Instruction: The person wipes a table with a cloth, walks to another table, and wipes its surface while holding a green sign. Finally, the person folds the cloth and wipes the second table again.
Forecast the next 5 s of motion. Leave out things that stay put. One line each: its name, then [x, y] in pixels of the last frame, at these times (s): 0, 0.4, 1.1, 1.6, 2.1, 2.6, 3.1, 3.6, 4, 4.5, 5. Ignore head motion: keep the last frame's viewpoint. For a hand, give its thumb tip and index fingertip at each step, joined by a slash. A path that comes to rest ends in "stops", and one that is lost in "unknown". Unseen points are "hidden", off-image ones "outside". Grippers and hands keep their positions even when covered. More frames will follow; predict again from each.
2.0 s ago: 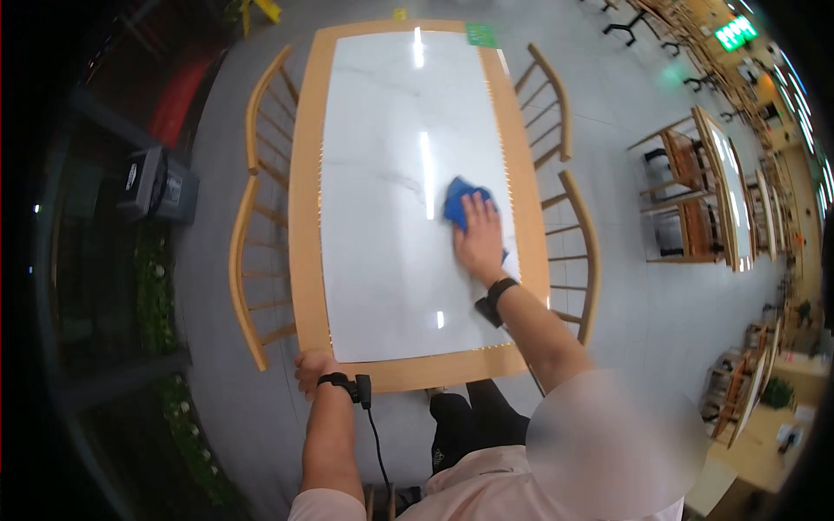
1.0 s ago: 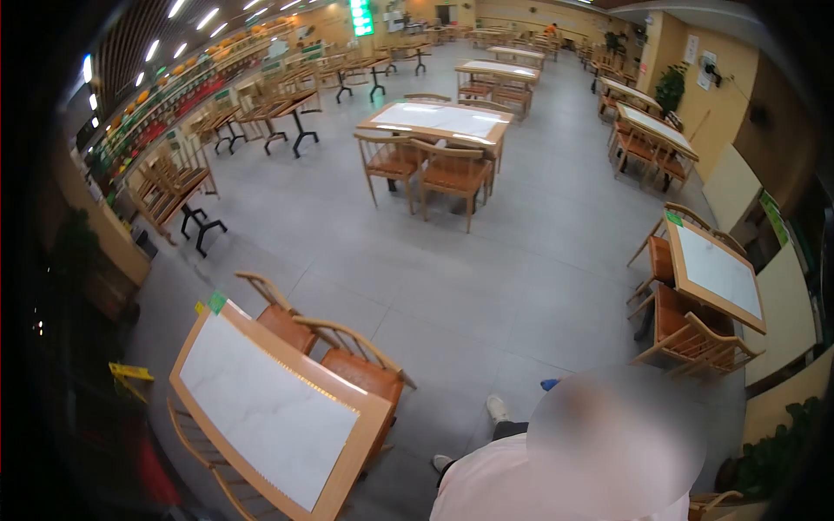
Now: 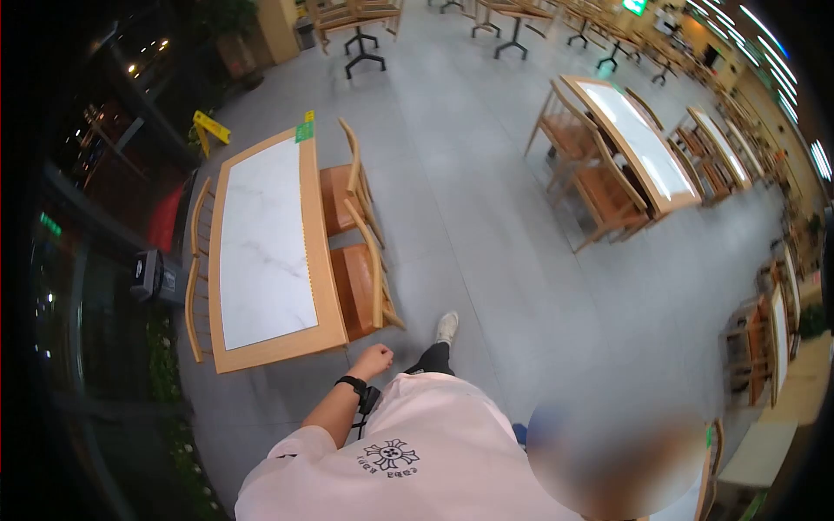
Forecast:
blue cleaning cloth: [520, 432] [568, 358] [576, 256] [550, 177] [530, 155] [487, 130] [452, 94] [412, 81] [424, 77] [406, 77] [360, 68]
left hand: [392, 352]/[392, 357] [430, 271]/[429, 283] [408, 289]/[414, 292] [444, 251]/[446, 253] [422, 237]/[426, 238] [373, 134]/[377, 138] [401, 178]/[408, 174] [397, 130]/[395, 134] [350, 77]/[348, 80] [303, 102]/[305, 102] [337, 130]/[337, 127]
right hand: [546, 422]/[541, 422] [580, 348]/[571, 350] [573, 251]/[575, 259] [547, 169]/[547, 175] [512, 149]/[514, 153] [484, 129]/[483, 136] [447, 91]/[448, 95] [407, 79]/[411, 84] [418, 73]/[423, 79] [402, 72]/[407, 78] [355, 70]/[358, 71]

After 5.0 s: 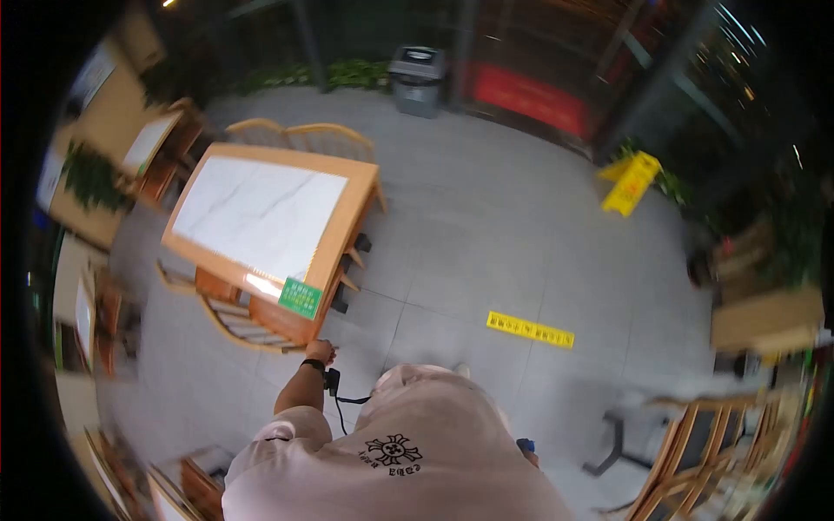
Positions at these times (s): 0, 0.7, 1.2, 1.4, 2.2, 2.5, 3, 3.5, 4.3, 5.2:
blue cleaning cloth: [526, 447] [477, 262] [322, 215] [299, 254] [213, 262] [228, 265] [308, 261] [241, 261] [238, 258] [256, 259]
left hand: [330, 343]/[335, 346] [338, 359]/[344, 359] [282, 314]/[298, 321] [284, 312]/[302, 315] [290, 312]/[302, 314] [288, 311]/[301, 313] [282, 310]/[297, 312] [279, 309]/[294, 311] [281, 309]/[297, 311] [286, 310]/[299, 312]
right hand: [527, 438]/[528, 440] [479, 250]/[477, 253] [327, 220]/[321, 212] [316, 262]/[296, 254] [221, 266]/[209, 262] [239, 268]/[225, 268] [321, 268]/[304, 267] [253, 263]/[236, 259] [251, 257]/[234, 256] [269, 262]/[250, 257]

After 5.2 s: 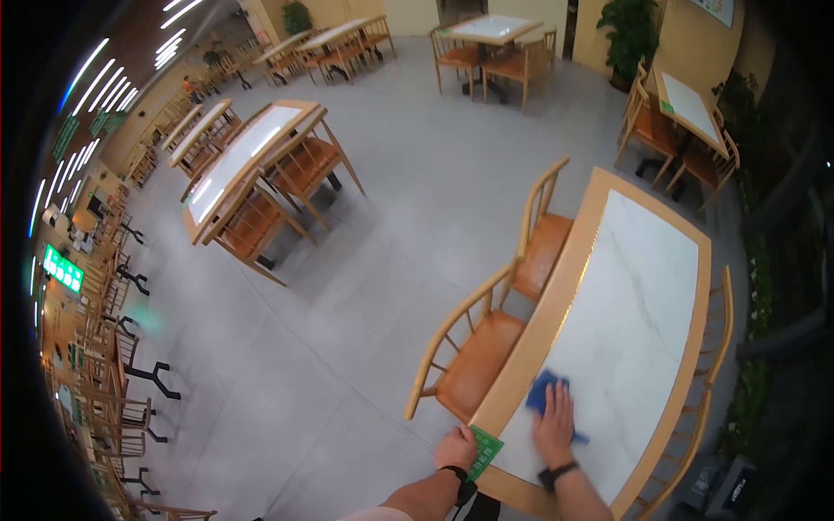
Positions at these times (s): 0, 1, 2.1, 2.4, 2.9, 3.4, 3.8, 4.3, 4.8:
blue cleaning cloth: [547, 393] [551, 422] [640, 320] [628, 360] [571, 495] [639, 412] [673, 349] [660, 434] [625, 497]
right hand: [537, 413]/[551, 385] [540, 440]/[552, 415] [631, 328]/[644, 312] [616, 374]/[632, 355] [552, 506]/[577, 489] [625, 427]/[646, 408] [665, 357]/[681, 347] [641, 454]/[659, 444] [610, 501]/[632, 496]

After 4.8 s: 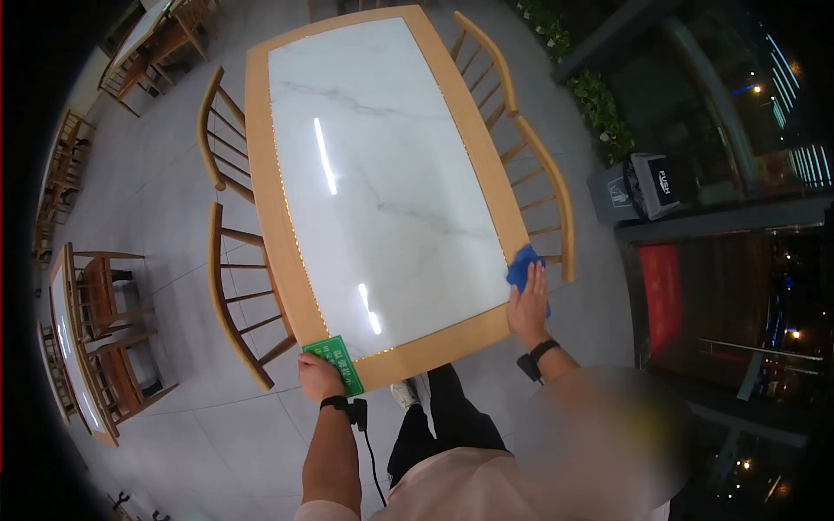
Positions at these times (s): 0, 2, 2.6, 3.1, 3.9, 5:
blue cleaning cloth: [526, 270] [406, 398] [265, 502] [224, 508] [182, 481] [149, 496]
left hand: [300, 352]/[312, 357] [362, 513]/[363, 512] outside/[304, 517] outside/[220, 514] [188, 507]/[187, 500] outside/[163, 517]
right hand: [515, 285]/[533, 263] [400, 388]/[393, 381] [262, 507]/[255, 494] [215, 493]/[207, 486] [164, 464]/[166, 453] [127, 467]/[130, 466]

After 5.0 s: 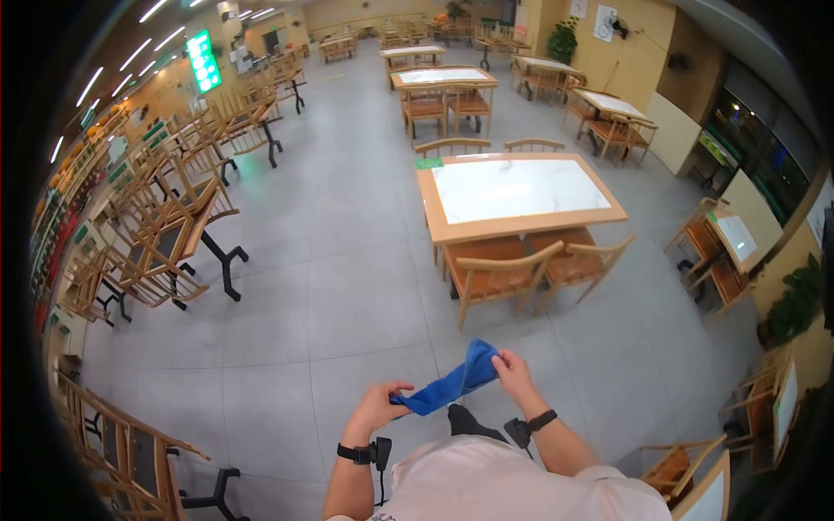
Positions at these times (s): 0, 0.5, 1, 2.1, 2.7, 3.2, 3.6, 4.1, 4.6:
blue cleaning cloth: [451, 384] [436, 296] [410, 255] [446, 192] [471, 192] [463, 190] [457, 175] [503, 166] [475, 166]
left hand: [413, 409]/[411, 389] [400, 301]/[401, 299] [368, 232]/[376, 247] [435, 157]/[439, 156] [424, 166]/[421, 165] [438, 162]/[432, 170] stops
right hand: [492, 356]/[488, 358] [479, 270]/[475, 270] [459, 241]/[456, 242] [489, 207]/[493, 211] [461, 187]/[480, 185] [456, 185]/[472, 185] [449, 172]/[459, 170] [505, 156]/[516, 154] [465, 162]/[480, 162]

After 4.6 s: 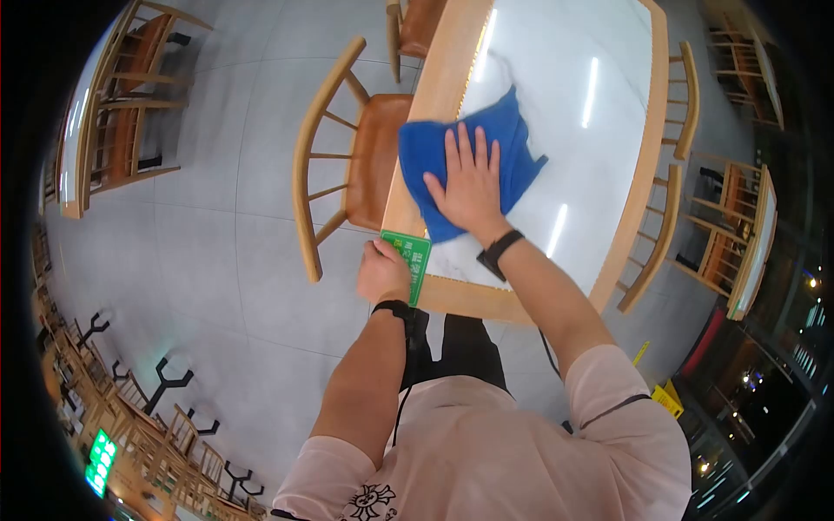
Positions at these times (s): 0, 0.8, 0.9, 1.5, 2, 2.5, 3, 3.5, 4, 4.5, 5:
blue cleaning cloth: [469, 165] [534, 227] [549, 187] [575, 116] [560, 277] [587, 252] [623, 128] [618, 220] [578, 308] [608, 228] [585, 96]
right hand: [429, 175]/[452, 133] [516, 203]/[534, 176] [534, 157]/[550, 132] [546, 96]/[569, 72] [533, 280]/[557, 253] [575, 232]/[591, 208] [621, 97]/[635, 86] [607, 210]/[632, 197] [564, 311]/[587, 297] [617, 207]/[635, 192] [560, 68]/[567, 48]

